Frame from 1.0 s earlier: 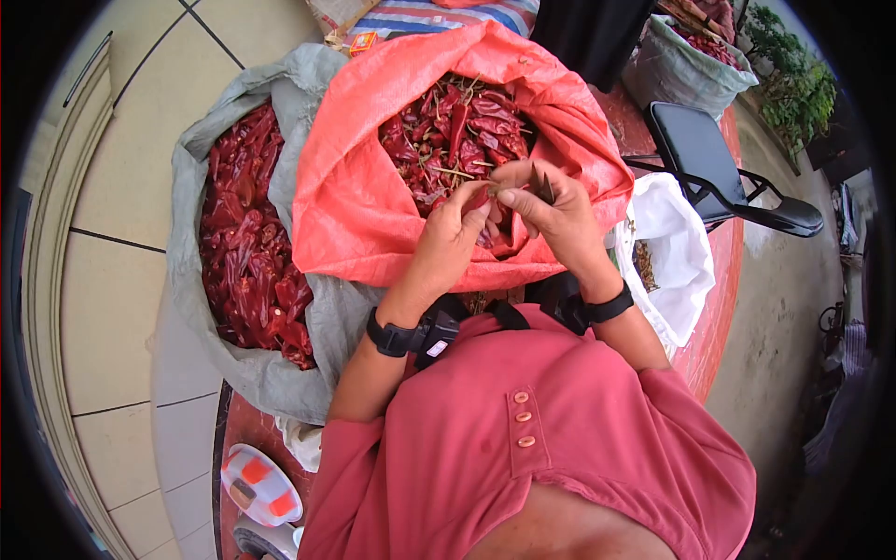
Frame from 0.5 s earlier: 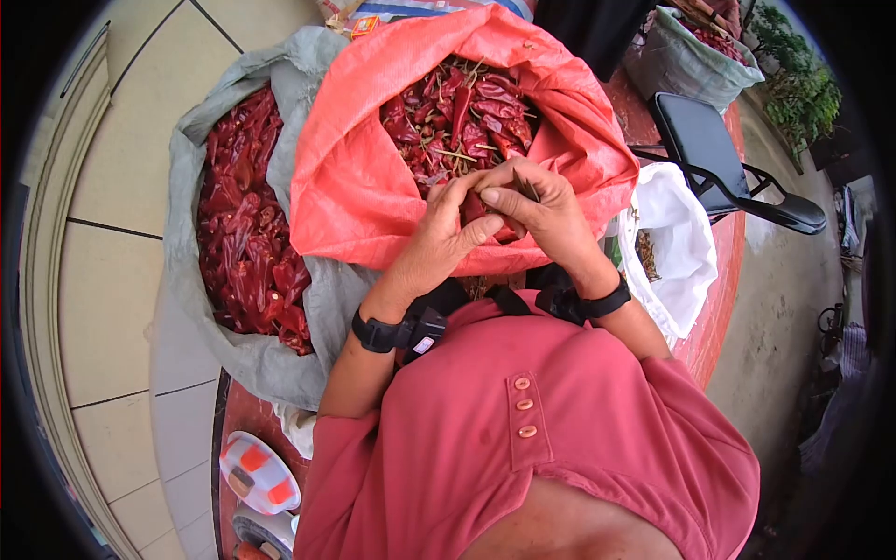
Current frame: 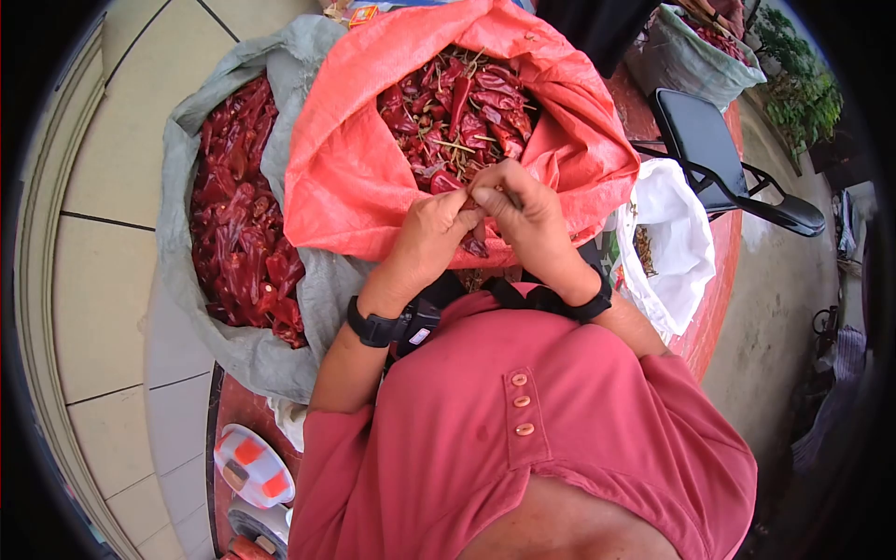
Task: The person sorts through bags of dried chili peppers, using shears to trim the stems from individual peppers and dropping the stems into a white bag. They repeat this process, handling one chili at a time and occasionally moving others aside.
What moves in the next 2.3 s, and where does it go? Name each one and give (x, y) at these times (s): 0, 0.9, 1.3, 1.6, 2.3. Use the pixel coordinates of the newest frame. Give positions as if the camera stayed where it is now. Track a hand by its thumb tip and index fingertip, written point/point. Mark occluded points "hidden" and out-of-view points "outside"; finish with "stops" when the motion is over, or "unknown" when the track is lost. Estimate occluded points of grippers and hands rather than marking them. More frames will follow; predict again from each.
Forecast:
dried red chili pepper: (475, 231) (434, 213) hidden hidden hidden
left hand: (481, 210)/(480, 209) (457, 210)/(448, 176) (230, 208)/(175, 193) (370, 217)/(352, 172) (480, 164)/(471, 143)
right hand: (477, 202)/(484, 191) (648, 147)/(648, 137) (598, 145)/(587, 134) (458, 129)/(448, 123) (516, 174)/(509, 149)

